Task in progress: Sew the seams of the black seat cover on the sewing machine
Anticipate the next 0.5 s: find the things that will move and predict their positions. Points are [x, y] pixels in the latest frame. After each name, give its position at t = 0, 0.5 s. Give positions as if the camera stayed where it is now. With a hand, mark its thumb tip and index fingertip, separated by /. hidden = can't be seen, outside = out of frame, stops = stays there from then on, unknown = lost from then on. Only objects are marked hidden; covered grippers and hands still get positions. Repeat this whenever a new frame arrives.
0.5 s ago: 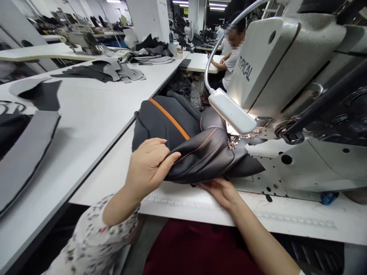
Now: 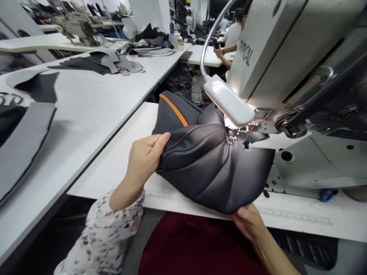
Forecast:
left hand: [166, 136]/[156, 155] [237, 188]/[232, 159]

